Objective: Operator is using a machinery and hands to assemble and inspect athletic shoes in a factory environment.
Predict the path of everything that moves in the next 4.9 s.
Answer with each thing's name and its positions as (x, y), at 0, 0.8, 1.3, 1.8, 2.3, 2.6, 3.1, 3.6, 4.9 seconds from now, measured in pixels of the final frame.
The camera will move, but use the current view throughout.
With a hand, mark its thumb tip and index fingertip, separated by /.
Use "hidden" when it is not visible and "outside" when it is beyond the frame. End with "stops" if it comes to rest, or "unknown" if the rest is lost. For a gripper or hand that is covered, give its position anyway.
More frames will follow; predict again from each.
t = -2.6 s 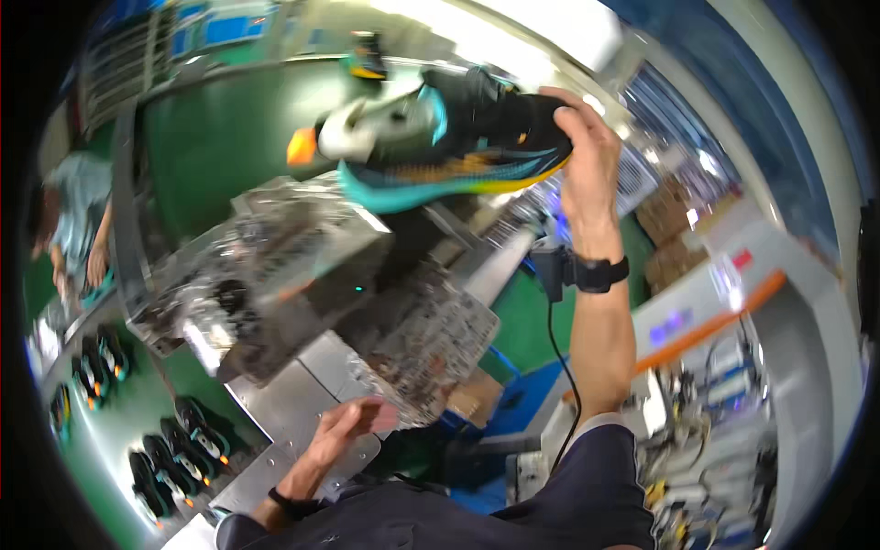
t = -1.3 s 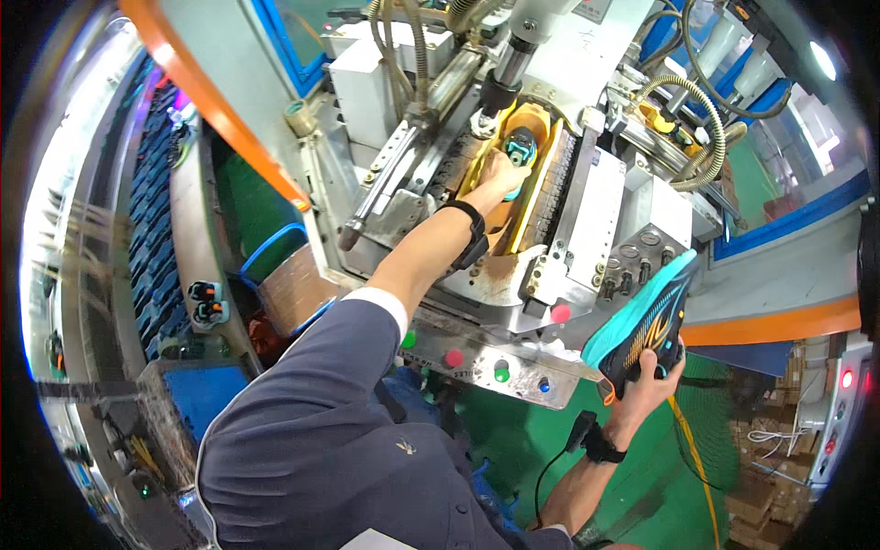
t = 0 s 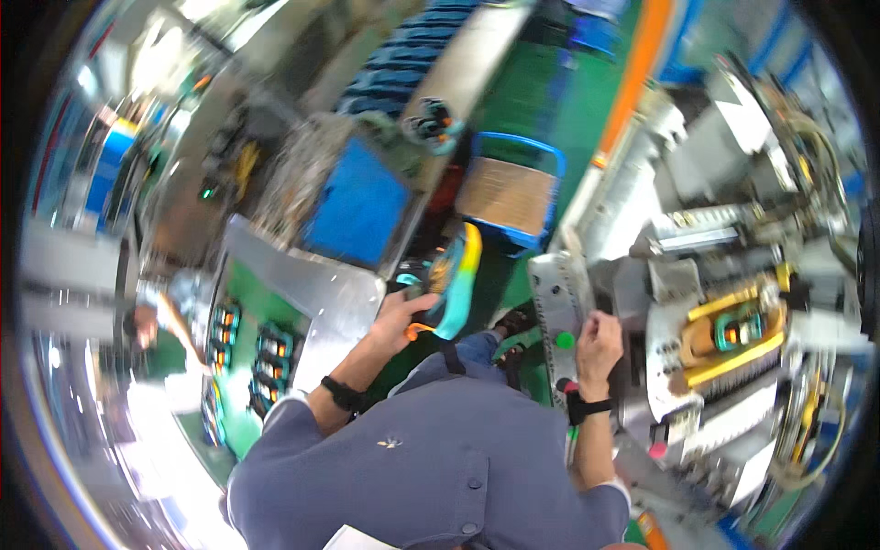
black and teal athletic shoe: (736, 330) (736, 330) (736, 330) (736, 330) (736, 330) (736, 330) (736, 330) (736, 330) (558, 265)
black and teal athletic shoe: (443, 282) (311, 344) (245, 309) (222, 298) stops
black and teal athletic shoe: hidden (243, 21) (243, 21) (243, 21) (234, 50) (238, 56) (277, 144) (656, 386) (725, 359)
left hand: (434, 299)/(439, 291) (334, 340)/(337, 342) (265, 302)/(270, 308) (248, 292)/(239, 303) (316, 309)/(323, 304) (288, 280)/(295, 256) (264, 219)/(280, 174) (617, 433)/(651, 381) (560, 288)/(565, 266)
right hand: (596, 320)/(596, 315) (520, 198)/(524, 194) (214, 43)/(230, 27) (198, 51)/(222, 25) (191, 80)/(207, 77) (195, 85)/(205, 70) (227, 198)/(212, 120) (629, 433)/(664, 413) (739, 348)/(748, 362)

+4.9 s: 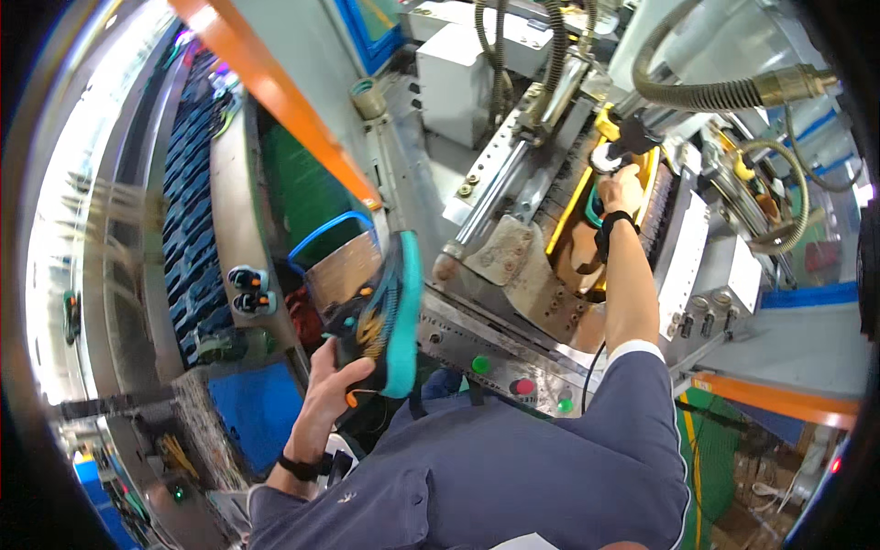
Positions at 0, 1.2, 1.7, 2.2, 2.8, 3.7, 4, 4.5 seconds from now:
black and teal athletic shoe: (381, 319) (336, 505) (318, 516) stops
black and teal athletic shoe: (609, 192) hidden hidden hidden hidden (701, 334) (701, 334) (646, 221)
black and teal athletic shoe: hidden (73, 336) (73, 336) (76, 368) (83, 406) (577, 357) (669, 364) (720, 377)
left hand: (370, 362)/(368, 332) (338, 500)/(340, 499) (328, 503)/(331, 517) (324, 508)/(327, 520) (318, 511)/(319, 527) (560, 461)/(551, 393) (656, 328)/(633, 284) (633, 230)/(617, 208)
right hand: (607, 174)/(629, 173) (310, 302)/(311, 294) unknown

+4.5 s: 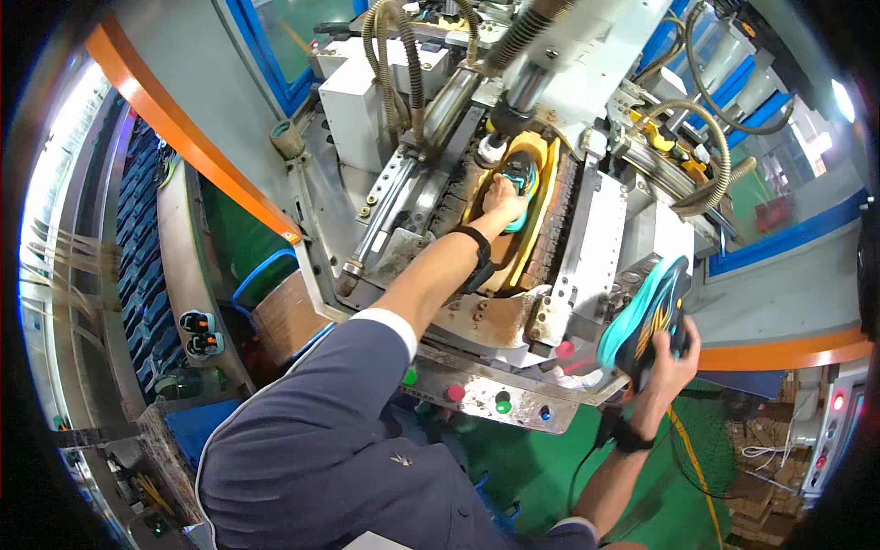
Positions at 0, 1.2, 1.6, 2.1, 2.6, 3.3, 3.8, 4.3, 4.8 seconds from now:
black and teal athletic shoe: (516, 186) (312, 466) (306, 509) (279, 538) outside stops
black and teal athletic shoe: (646, 323) (516, 207) (516, 207) (516, 207) (516, 207) (516, 207) (516, 207) (516, 207) (569, 204)
black and teal athletic shoe: hidden hidden hidden hidden hidden hidden (146, 490) (479, 379) (650, 373)
left hand: (520, 202)/(501, 186) (324, 466)/(323, 461) (313, 507)/(317, 505) (278, 533)/(281, 532) (256, 544)/outside (262, 517)/(256, 502) (171, 539)/(154, 489) (465, 429)/(451, 367) (580, 234)/(550, 208)
right hand: (662, 330)/(684, 316) (399, 341)/(401, 337) (388, 323)/(390, 319) (84, 446)/(73, 434) unknown

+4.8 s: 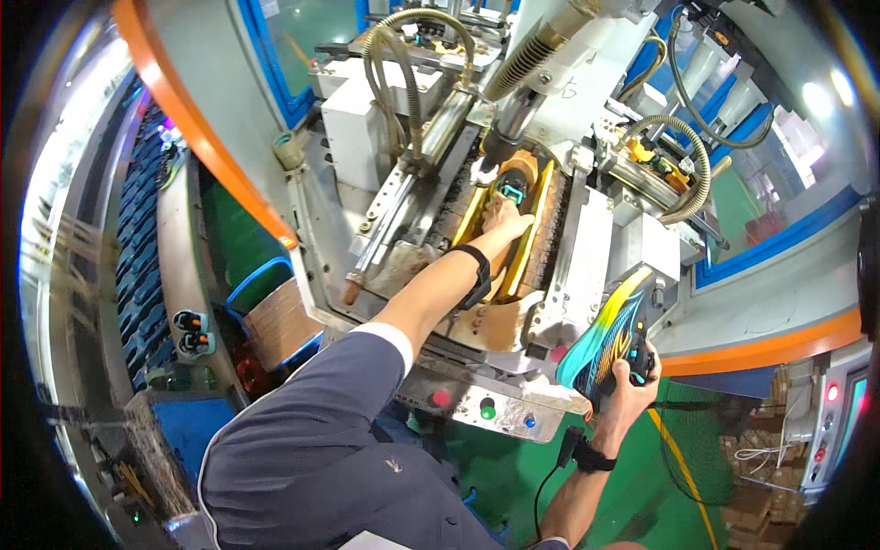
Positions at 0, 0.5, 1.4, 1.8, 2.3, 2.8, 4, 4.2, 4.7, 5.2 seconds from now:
black and teal athletic shoe: (512, 192) (444, 262) (298, 466) (296, 525) outside outside outside stops
black and teal athletic shoe: (609, 341) (550, 205) (493, 216) hidden hidden hidden hidden hidden hidden hidden
black and teal athletic shoe: hidden hidden hidden hidden hidden hidden hidden (127, 415) (152, 424) (149, 407)
left hand: (526, 220)/(495, 200) (426, 270)/(432, 264) (297, 473)/(302, 471) (295, 526)/(301, 523) outside (289, 548)/outside (212, 523)/(209, 524) (177, 510)/(161, 523) (172, 448)/(150, 469) (180, 444)/(160, 441)
right hand: (620, 360)/(643, 340) (555, 191)/(578, 191) (379, 355)/(379, 352) (376, 346)/(376, 342) (75, 409)/(70, 406) unknown

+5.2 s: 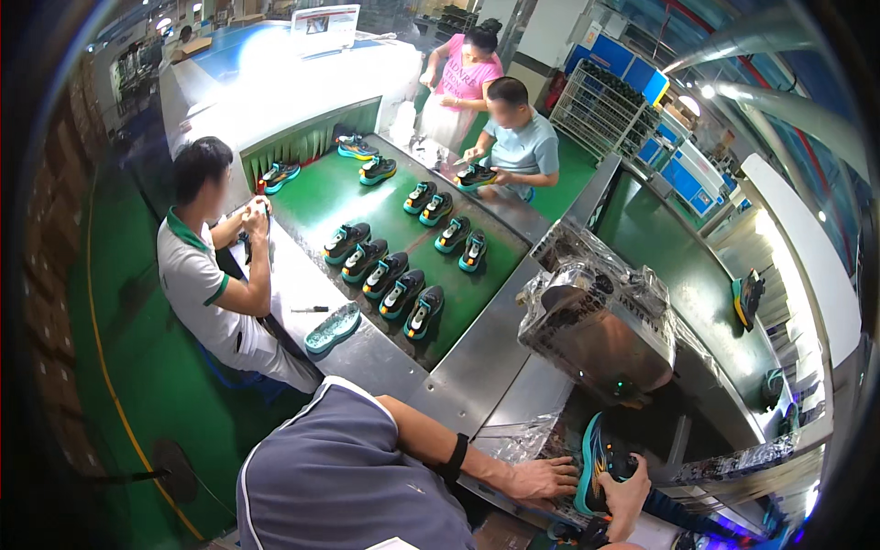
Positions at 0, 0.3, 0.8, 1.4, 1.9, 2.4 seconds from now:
black and teal athletic shoe: (605, 467) (606, 466) (610, 474) (613, 474) (610, 471) (621, 483)
left hand: (547, 507)/(575, 489) (544, 512)/(564, 503) (576, 468)/(584, 484) (613, 461)/(675, 547) (600, 432)/outside (666, 511)/outside
right hand: (605, 476)/(634, 457) (611, 470)/(636, 457) (618, 467)/(641, 457) (618, 468)/(639, 460) (616, 463)/(642, 457) (625, 477)/(645, 467)

